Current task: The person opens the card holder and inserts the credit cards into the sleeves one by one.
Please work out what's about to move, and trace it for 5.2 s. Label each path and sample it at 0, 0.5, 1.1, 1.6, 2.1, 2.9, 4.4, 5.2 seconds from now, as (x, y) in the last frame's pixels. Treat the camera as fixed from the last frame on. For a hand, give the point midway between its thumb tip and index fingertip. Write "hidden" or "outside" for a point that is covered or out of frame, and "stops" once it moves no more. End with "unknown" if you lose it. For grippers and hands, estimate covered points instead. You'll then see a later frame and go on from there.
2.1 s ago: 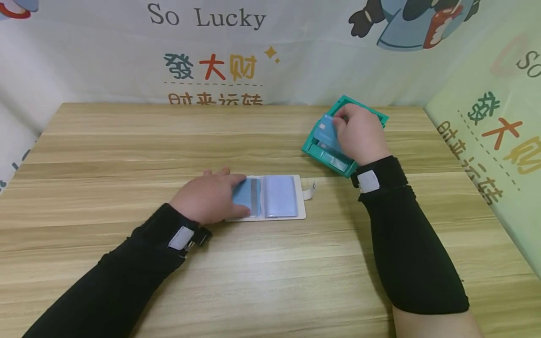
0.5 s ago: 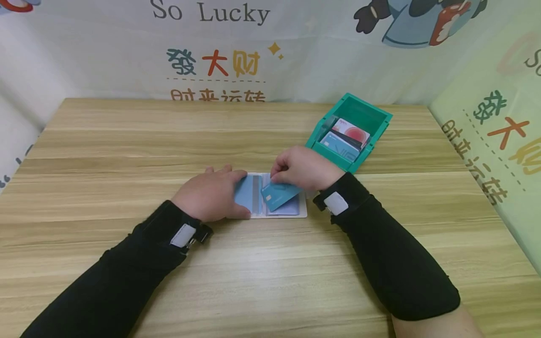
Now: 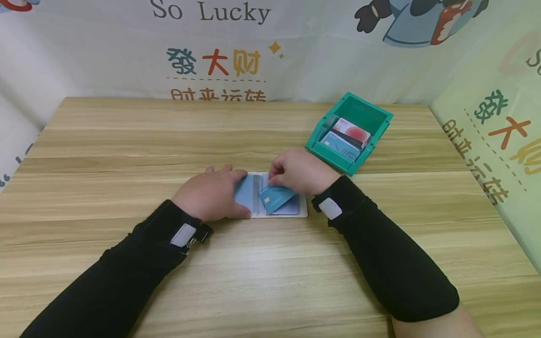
blue credit card: (278, 196) (280, 199) (278, 203) (273, 203) (268, 200) (266, 197) (253, 193) (252, 192)
right hand: (264, 182) (264, 187) (262, 190) (257, 186) (251, 184) (261, 200) (255, 186) (252, 181)

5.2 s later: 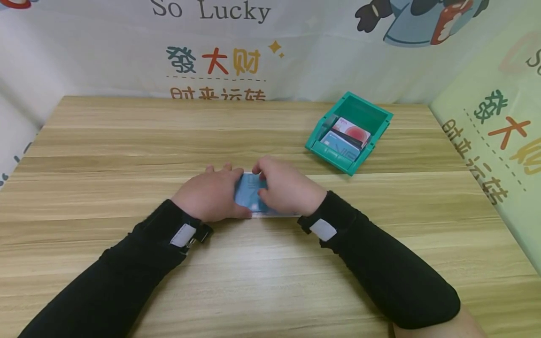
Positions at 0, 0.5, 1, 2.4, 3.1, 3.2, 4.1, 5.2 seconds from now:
blue credit card: (341, 146) (341, 146) (341, 146) (341, 146) (334, 142) (334, 143) (339, 140) (324, 135)
left hand: (244, 190) (244, 190) (244, 190) (247, 186) (251, 189) (253, 191) (254, 198) (253, 183)
right hand: (252, 180) (257, 171) (254, 172) (330, 148) (333, 147) (333, 146) (337, 134) (316, 123)

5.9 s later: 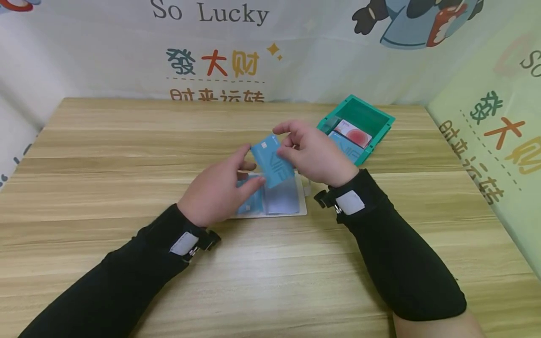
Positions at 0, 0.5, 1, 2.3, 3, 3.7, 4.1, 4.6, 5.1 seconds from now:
blue credit card: (272, 161) (258, 171) (252, 182) (256, 190) (258, 190) (264, 193) (267, 194) (277, 194) (282, 194)
left hand: (253, 162) (247, 159) (243, 166) (247, 175) (249, 174) (251, 183) (253, 185) (261, 187) (267, 187)
right hand: (269, 143) (260, 159) (277, 173) (282, 178) (283, 177) (284, 176) (285, 175) stops

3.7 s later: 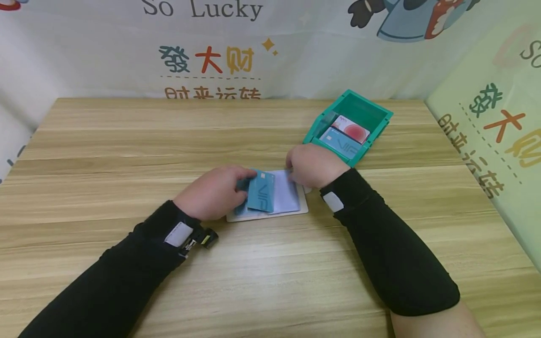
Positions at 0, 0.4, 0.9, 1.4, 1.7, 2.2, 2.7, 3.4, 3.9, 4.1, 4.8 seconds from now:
blue credit card: (261, 192) (264, 192) (274, 192) (279, 192) (281, 192) (280, 194) (280, 191) (275, 189) (272, 188) (272, 189) (256, 192)
left hand: (247, 181) (250, 183) (257, 186) (264, 185) (265, 186) (253, 185) (240, 194) stops
right hand: (281, 174) (282, 173) (282, 172) (283, 170) (281, 169) (274, 170) (271, 167) (263, 164) (261, 163) (259, 165) (251, 167)

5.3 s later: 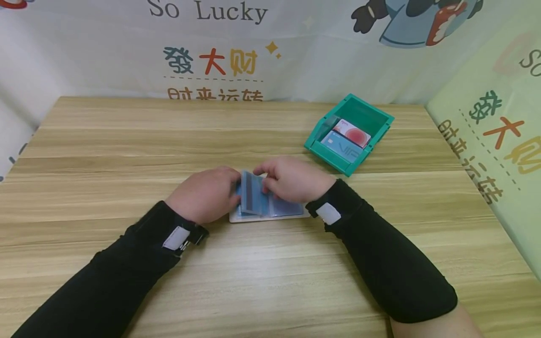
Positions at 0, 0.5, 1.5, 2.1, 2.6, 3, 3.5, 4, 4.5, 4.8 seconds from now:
blue credit card: (342, 146) (342, 146) (342, 146) (331, 140) (332, 140) (332, 140) (331, 139) (331, 139) (329, 135) (332, 129)
right hand: (253, 178) (253, 181) (326, 133) (329, 144) (332, 145) (334, 145) (334, 142) (333, 141) (329, 137) (332, 126)

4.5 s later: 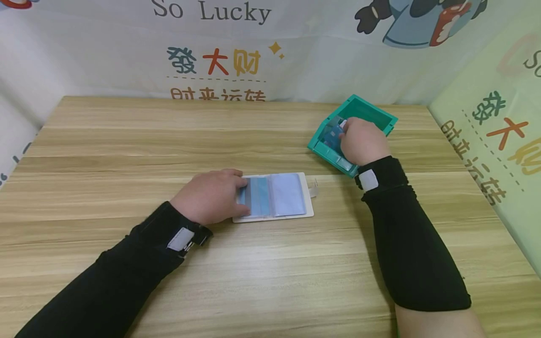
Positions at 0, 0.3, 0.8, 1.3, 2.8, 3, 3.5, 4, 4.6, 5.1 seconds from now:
blue credit card: (334, 135) (338, 130) (312, 138) (292, 162) (277, 184) (276, 185) (272, 189) (269, 192) (267, 196) (265, 196)
right hand: (332, 137) (335, 126) (304, 126) (281, 155) (269, 173) (265, 173) (263, 177) (257, 180) (254, 182) (260, 197)

